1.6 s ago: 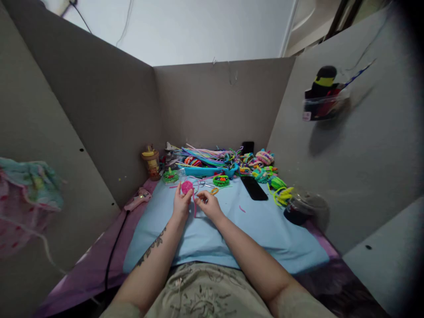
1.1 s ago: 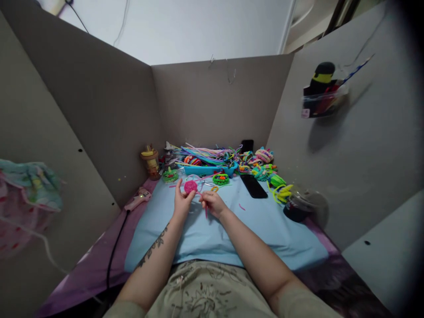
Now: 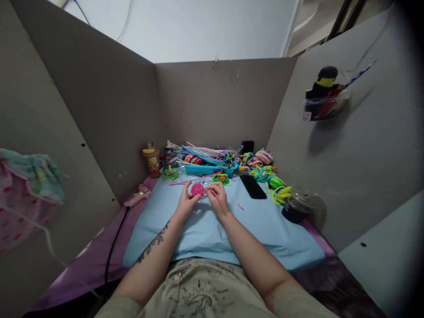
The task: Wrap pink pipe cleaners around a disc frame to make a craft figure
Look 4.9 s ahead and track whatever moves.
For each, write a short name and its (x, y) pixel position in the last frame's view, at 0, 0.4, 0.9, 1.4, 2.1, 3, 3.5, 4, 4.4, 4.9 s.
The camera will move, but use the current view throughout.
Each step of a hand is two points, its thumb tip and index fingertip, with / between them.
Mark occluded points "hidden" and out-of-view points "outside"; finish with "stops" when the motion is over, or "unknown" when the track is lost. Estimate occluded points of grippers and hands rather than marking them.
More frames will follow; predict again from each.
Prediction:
left hand: (202, 194)/(192, 181) (202, 195)/(192, 182) (200, 192)/(200, 191) (196, 191)/(196, 195) (199, 194)/(199, 188) (197, 192)/(195, 188) (194, 192)/(193, 187) (198, 196)/(198, 191) (199, 199)/(199, 194) (192, 193)/(191, 189)

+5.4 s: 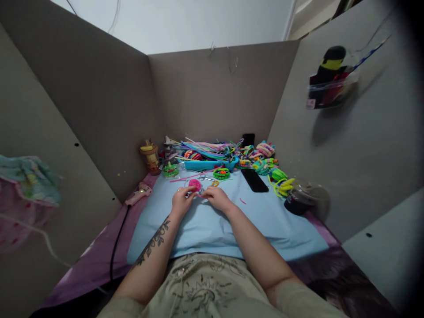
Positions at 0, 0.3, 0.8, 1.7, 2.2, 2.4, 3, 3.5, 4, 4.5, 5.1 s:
left hand: (196, 193)/(196, 188) (193, 189)/(193, 186) (196, 191)/(196, 187) (196, 193)/(197, 187) (197, 193)/(198, 186) (195, 191)/(196, 185) (191, 189)/(192, 184) (196, 190)/(191, 191) (198, 191)/(188, 192) (200, 192)/(191, 191) (194, 188)/(185, 187)
right hand: (205, 195)/(200, 196) (207, 190)/(204, 191) (207, 184)/(206, 185) (201, 192)/(203, 189) (201, 192)/(206, 183) (202, 192)/(207, 184) (197, 198)/(194, 196) (199, 189)/(202, 189) (201, 187)/(200, 189) (202, 189)/(203, 192) (197, 193)/(197, 195)

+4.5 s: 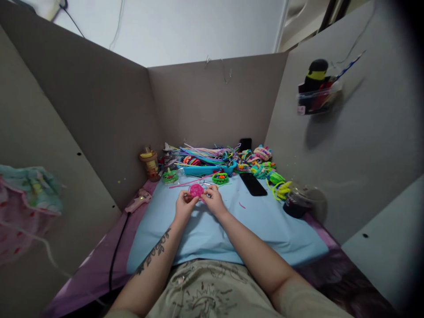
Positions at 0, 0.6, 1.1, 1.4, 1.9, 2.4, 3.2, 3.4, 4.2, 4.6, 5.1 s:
right hand: (201, 194)/(202, 197) (197, 199)/(196, 200) (201, 194)/(201, 191) (200, 194)/(200, 193) (204, 189)/(204, 191) (205, 189)/(205, 191) (203, 189)/(204, 193) (204, 189)/(203, 191) (201, 192)/(198, 189) (202, 192)/(201, 193) (202, 194)/(201, 196)

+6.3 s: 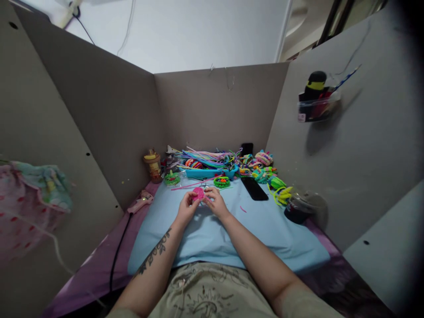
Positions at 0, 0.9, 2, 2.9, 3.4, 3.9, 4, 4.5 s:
left hand: (201, 199)/(197, 196) (201, 200)/(196, 198) (203, 204)/(199, 201) (200, 200)/(198, 194) (195, 195)/(190, 192) (197, 197)/(191, 194) (197, 197)/(191, 195) (193, 194)/(190, 190)
right hand: (202, 197)/(202, 198) (202, 197)/(204, 198) (208, 196)/(210, 199) (209, 193)/(209, 196) (206, 193)/(206, 197) (204, 198)/(204, 199) (204, 198)/(204, 199) (208, 190)/(207, 194)

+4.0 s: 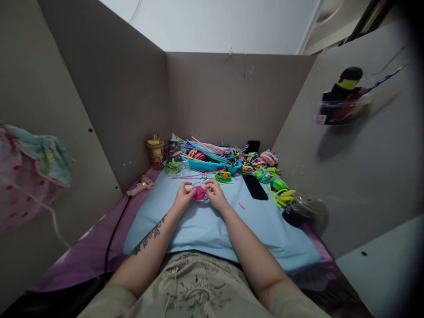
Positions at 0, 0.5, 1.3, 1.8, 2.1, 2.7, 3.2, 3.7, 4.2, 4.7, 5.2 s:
pink pipe-cleaner-wrapped disc frame: (199, 193) (203, 187) (201, 185) (201, 181) (197, 182) (197, 184) (198, 185) (182, 180) (184, 180) (187, 184) (189, 185)
long pink pipe cleaner: (186, 178) (186, 178) (186, 178) (186, 178) (186, 178) (186, 178) (186, 178) (202, 176) (214, 166) (228, 195) (224, 203)
left hand: (198, 188)/(192, 185) (194, 185)/(190, 180) (191, 184)/(192, 181) (203, 192)/(202, 189) (198, 188)/(194, 184) (201, 190)/(200, 187) (200, 192)/(199, 187) (187, 183)/(184, 180) (190, 185)/(186, 182) (191, 187)/(187, 184) (192, 190)/(190, 186)
right hand: (204, 189)/(204, 191) (209, 183)/(207, 186) (208, 182)/(206, 186) (208, 183)/(206, 185) (202, 186)/(203, 190) (203, 185)/(204, 192) (203, 186)/(205, 193) (220, 171)/(219, 171) (219, 159)/(218, 158) (206, 182)/(198, 179) (197, 190)/(195, 190)

